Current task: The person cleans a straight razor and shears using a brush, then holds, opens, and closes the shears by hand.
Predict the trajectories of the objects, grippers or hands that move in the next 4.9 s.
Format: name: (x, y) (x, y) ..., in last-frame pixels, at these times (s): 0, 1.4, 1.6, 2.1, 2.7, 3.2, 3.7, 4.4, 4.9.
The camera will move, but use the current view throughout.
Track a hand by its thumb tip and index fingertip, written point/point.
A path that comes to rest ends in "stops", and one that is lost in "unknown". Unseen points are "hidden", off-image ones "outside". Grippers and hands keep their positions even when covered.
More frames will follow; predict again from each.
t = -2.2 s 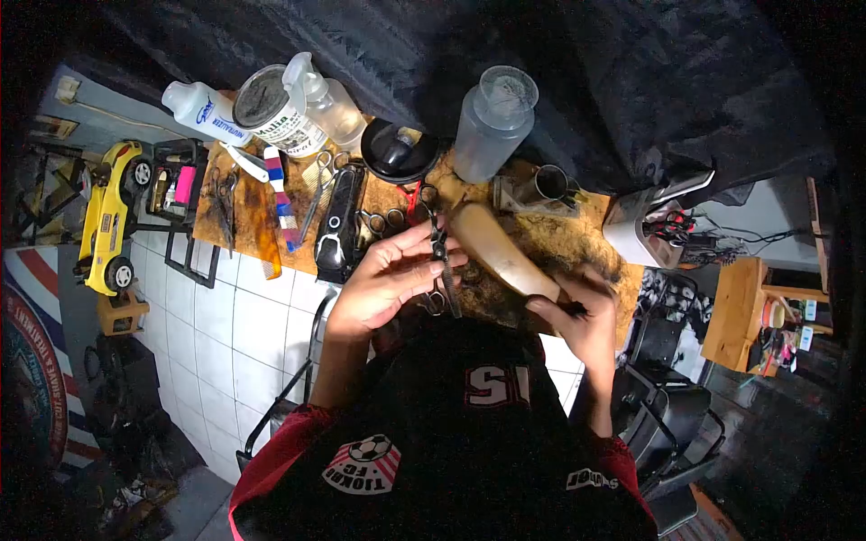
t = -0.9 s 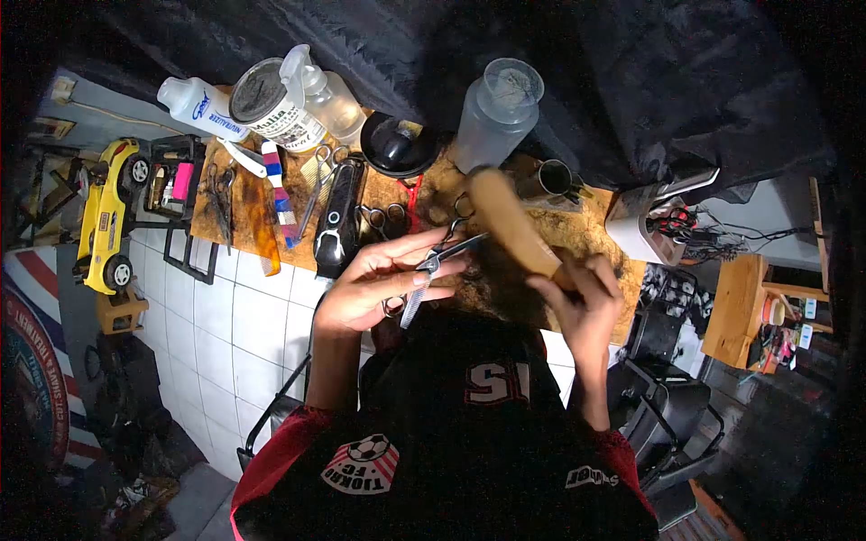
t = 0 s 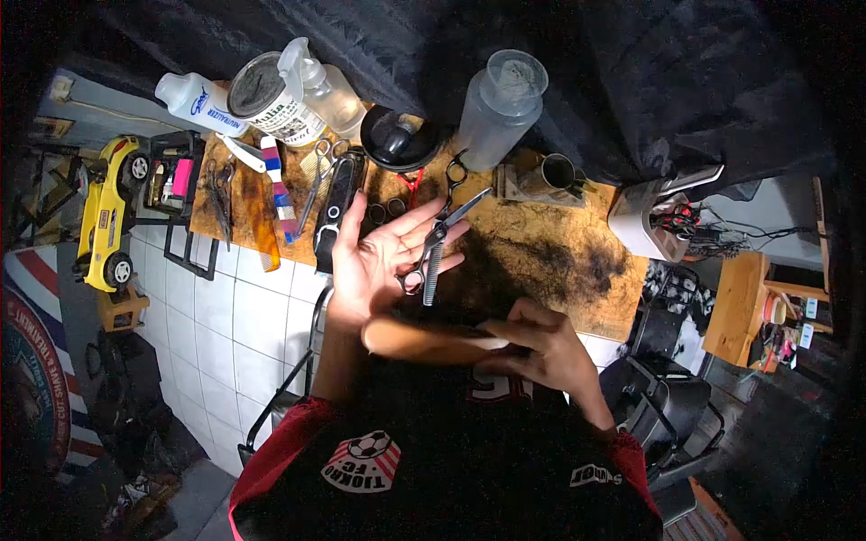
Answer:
wooden-handled brush: (436, 342) (530, 256) (538, 290) stops
black thinning shears: (437, 237) (438, 237) (460, 245) (487, 260) (484, 259) (494, 254) (495, 265) (486, 271) (483, 267)
left hand: (355, 193)/(445, 204) (434, 242)/(427, 208) (454, 250)/(442, 202) (483, 249)/(521, 238) (486, 282)/(489, 259) (306, 197)/(447, 149) (313, 192)/(450, 149) (324, 190)/(456, 156) (326, 191)/(454, 157)
right hand: (487, 360)/(496, 318) (540, 298)/(528, 265) (539, 293)/(537, 272) (510, 277)/(523, 237) (496, 295)/(513, 246) (514, 288)/(532, 243) (510, 287)/(528, 245) (508, 295)/(518, 261) (504, 295)/(522, 254)

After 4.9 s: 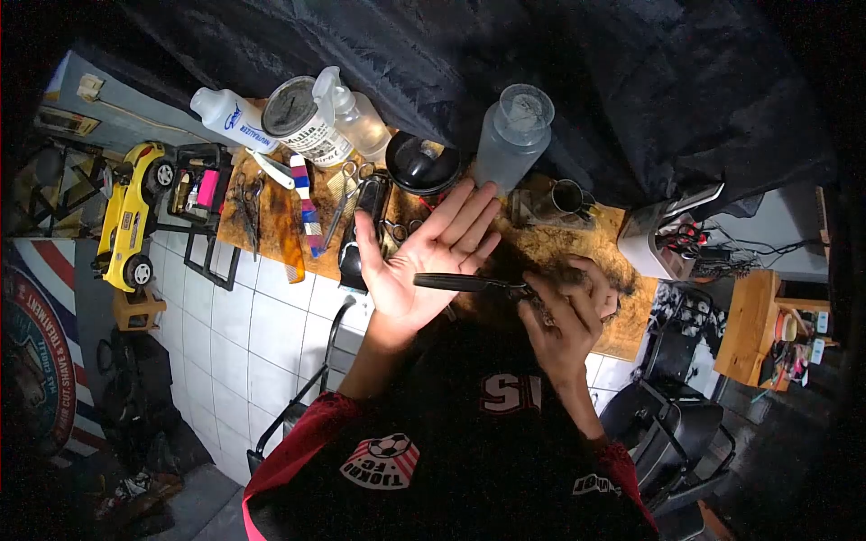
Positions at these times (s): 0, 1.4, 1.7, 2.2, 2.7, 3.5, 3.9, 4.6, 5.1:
black thinning shears: (497, 285) (503, 280) (492, 279) (477, 313) (481, 344) (490, 326) (486, 327) (481, 343) (483, 336)
left hand: (355, 209)/(471, 183) (356, 211)/(475, 186) (359, 209)/(478, 186) (353, 200)/(470, 181) (384, 192)/(509, 206) (390, 196)/(508, 212) unknown
right hand: (516, 312)/(532, 273) (525, 299)/(545, 260) (517, 308)/(538, 264) (493, 340)/(500, 279) (523, 401)/(438, 370) (522, 388)/(454, 378) (511, 387)/(464, 379) (495, 388)/(450, 378) (495, 329)/(417, 350)

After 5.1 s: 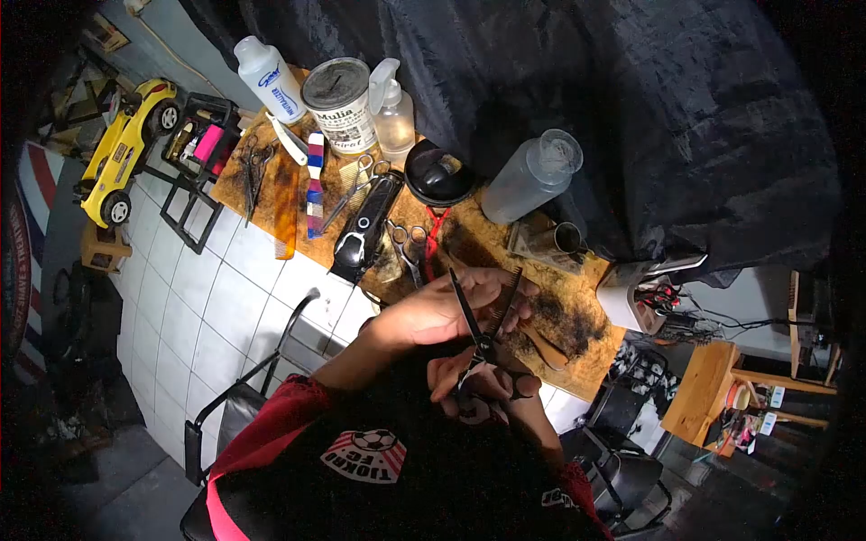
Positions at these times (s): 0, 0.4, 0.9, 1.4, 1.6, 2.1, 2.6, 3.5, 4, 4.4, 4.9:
black thinning shears: (483, 345) (481, 344) (471, 343) (469, 341) (468, 342) (477, 346) (467, 338) (505, 297) (514, 282) (511, 286) (521, 275)
left hand: (492, 283)/(527, 286) (485, 283)/(510, 282) (475, 270)/(501, 273) (474, 266)/(496, 266) (468, 258)/(490, 266) (435, 203)/(525, 234) (437, 205)/(528, 239) (436, 210)/(511, 228) (437, 211)/(515, 236) (457, 224)/(511, 237) (476, 264)/(485, 245)
right hand: (502, 338)/(410, 349) (520, 395)/(434, 403) (523, 367)/(445, 374) (525, 379)/(437, 383) (532, 391)/(441, 395) (523, 392)/(444, 388) (496, 398)/(444, 386) (529, 324)/(541, 283) (535, 309)/(549, 279) (520, 314)/(547, 277) (530, 313)/(557, 277)

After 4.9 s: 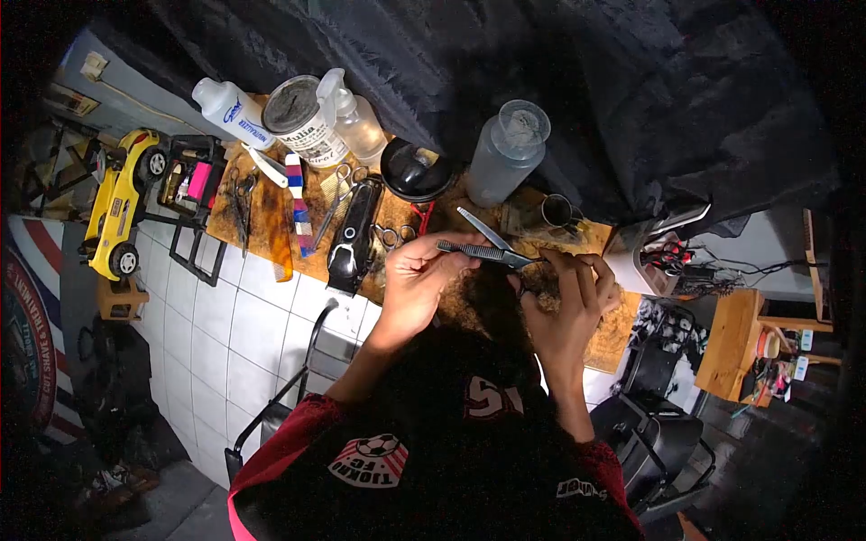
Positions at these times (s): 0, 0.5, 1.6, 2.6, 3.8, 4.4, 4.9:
black thinning shears: (511, 258) (499, 274) (495, 284) (512, 261) (514, 259) (512, 265) (520, 256)
left hand: (461, 255)/(467, 235) (445, 249)/(457, 238) (390, 214)/(451, 206) (457, 260)/(466, 242) (448, 253)/(446, 221) (381, 224)/(415, 194) (433, 253)/(442, 217)
right hand: (530, 295)/(550, 254) (509, 303)/(535, 260) (516, 308)/(533, 273) (523, 291)/(546, 249) (527, 287)/(552, 249) (531, 297)/(547, 266) (531, 287)/(554, 250)

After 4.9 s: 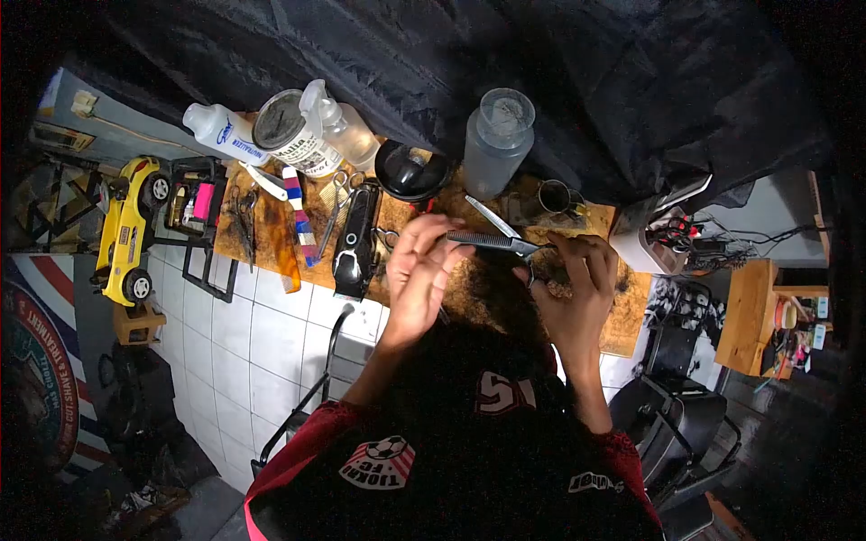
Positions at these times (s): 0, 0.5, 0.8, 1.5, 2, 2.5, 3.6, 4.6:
black thinning shears: (520, 246) (513, 250) (512, 250) (514, 254) (517, 249) (517, 250) (488, 320) (485, 333)
left hand: (432, 251)/(438, 215) (463, 255)/(462, 232) (473, 259)/(472, 235) (468, 265)/(445, 214) (449, 251)/(444, 225) (440, 247)/(440, 228) (385, 224)/(466, 200) (470, 280)/(498, 266)
right hand: (536, 277)/(554, 237) (533, 280)/(551, 240) (533, 279)/(550, 240) (537, 283)/(547, 251) (537, 279)/(554, 240) (537, 282)/(555, 242) (502, 376)/(488, 324) (537, 368)/(454, 353)

